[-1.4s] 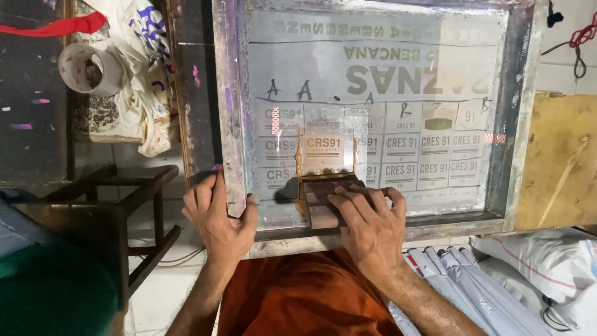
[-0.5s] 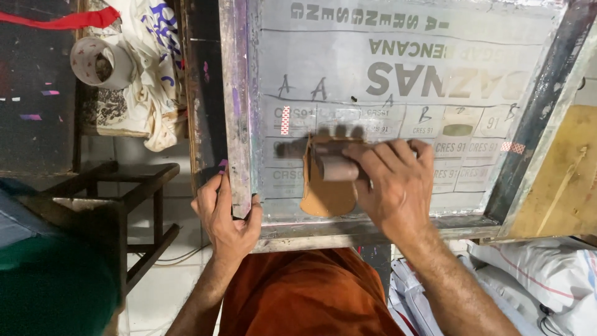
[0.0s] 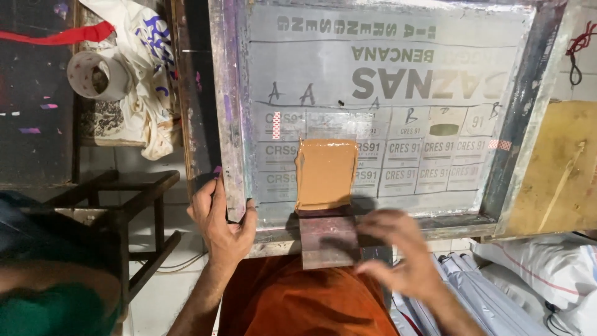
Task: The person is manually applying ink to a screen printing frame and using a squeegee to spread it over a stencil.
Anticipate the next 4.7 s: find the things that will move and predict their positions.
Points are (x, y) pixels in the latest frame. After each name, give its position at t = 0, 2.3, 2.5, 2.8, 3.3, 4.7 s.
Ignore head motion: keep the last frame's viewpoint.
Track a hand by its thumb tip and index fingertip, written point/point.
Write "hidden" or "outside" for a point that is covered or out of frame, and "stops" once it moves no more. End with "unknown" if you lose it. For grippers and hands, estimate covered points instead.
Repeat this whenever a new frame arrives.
screen printing frame: (378, 112) outside outside (587, 225) (512, 124) outside
left hand: (252, 206)/(223, 178) (483, 256)/(480, 191) (476, 253)/(475, 186) (442, 249)/(446, 185) (355, 154)/(347, 107) (234, 12)/outside

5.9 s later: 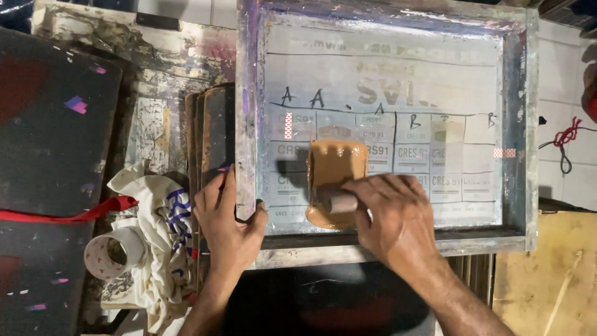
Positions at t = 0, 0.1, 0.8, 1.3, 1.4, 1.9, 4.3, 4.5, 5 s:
screen printing frame: (385, 129) (383, 129) (382, 126) (384, 131) (386, 131) (389, 123) outside (399, 310) (386, 273)
small squeegee: (340, 198) (349, 161) (341, 153) (338, 221) (336, 211) (336, 199) outside stops
left hand: (261, 207)/(234, 170) (261, 208)/(235, 170) (262, 206)/(234, 169) (261, 203)/(235, 174) (260, 203)/(236, 177) (261, 206)/(235, 174) outside outside outside/(231, 333)
right hand: (361, 203)/(348, 186) (361, 167)/(352, 154) (361, 156)/(351, 136) (367, 233)/(347, 207) (364, 218)/(349, 196) (363, 195)/(355, 180) outside outside/(520, 334) (502, 299)/(506, 299)

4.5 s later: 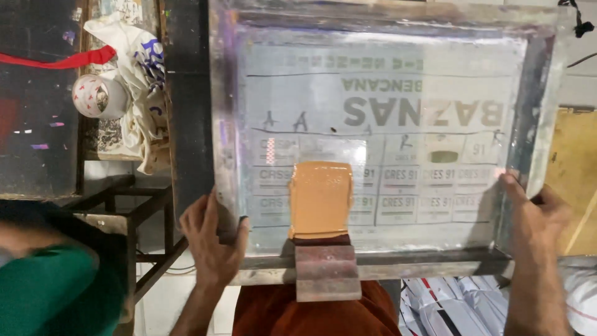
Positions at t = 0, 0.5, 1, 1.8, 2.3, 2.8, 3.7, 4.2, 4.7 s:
screen printing frame: (378, 142) (365, 106) (367, 99) (365, 95) (360, 93) (355, 91) (361, 98) (365, 81) (364, 83)
small squeegee: (326, 269) (326, 269) (326, 269) (326, 269) (330, 163) (333, 183) (325, 197) (327, 149) (330, 224)
left hand: (246, 222)/(217, 190) (242, 187)/(211, 156) (246, 178)/(215, 148) (248, 180)/(216, 148) (244, 178)/(216, 144) (242, 175)/(215, 142) (244, 183)/(219, 149) (244, 176)/(218, 143) (244, 178)/(217, 145)
right hand: (506, 176)/(513, 175) (493, 135)/(500, 140) (496, 128)/(507, 143) (356, 232)/(360, 187) (341, 158)/(322, 142) (341, 170)/(323, 156) (338, 182)/(318, 162) (337, 140)/(323, 122) (314, 241)/(313, 206)

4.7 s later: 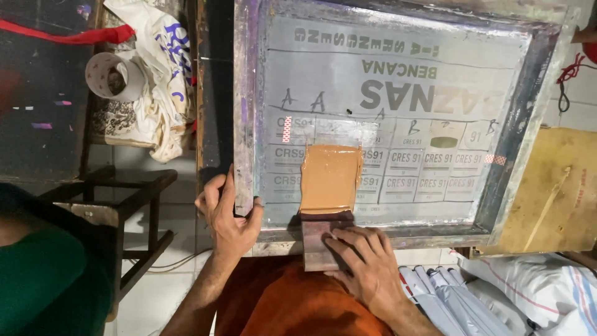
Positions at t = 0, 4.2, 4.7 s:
screen printing frame: (390, 123) (559, 303) (464, 220)
small squeegee: (328, 242) outside outside
left hand: (258, 203)/(233, 169) (415, 307)/(418, 251) (236, 207)/(185, 191)

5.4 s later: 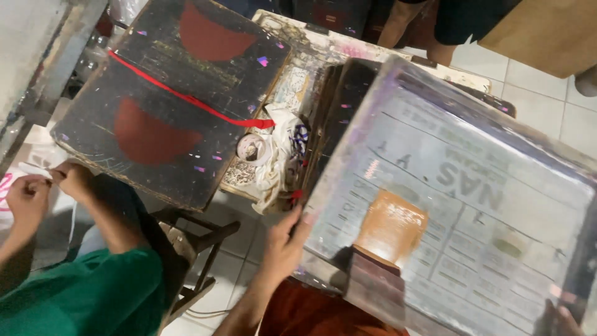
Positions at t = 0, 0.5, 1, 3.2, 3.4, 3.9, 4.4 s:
screen printing frame: (452, 201) (335, 129) (331, 127) (327, 121) stops
left hand: (308, 219)/(302, 201) (206, 145)/(204, 136) (203, 136)/(202, 127) (583, 41)/(531, 33) outside outside outside
right hand: (541, 290)/(546, 301) (419, 188)/(450, 204) (404, 186)/(425, 206) unknown

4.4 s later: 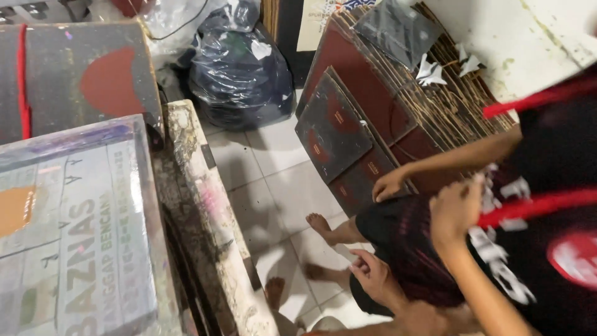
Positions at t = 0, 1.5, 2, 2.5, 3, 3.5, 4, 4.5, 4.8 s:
bunch of dark printing boards: (343, 145) (351, 159) (324, 173) (313, 176) (313, 171) (309, 167) (308, 160) stops
left hand: outside/(441, 332) (350, 154)/(360, 138) (326, 160)/(329, 155) (311, 166)/(315, 162) (313, 162)/(315, 161) stops
right hand: (488, 197)/(475, 172) (388, 187)/(390, 182) (404, 218)/(405, 212) (395, 213)/(396, 209) (400, 221)/(400, 218) (401, 219)/(402, 218) (407, 228)/(407, 227) (402, 225)/(401, 223) (402, 225)/(402, 223)

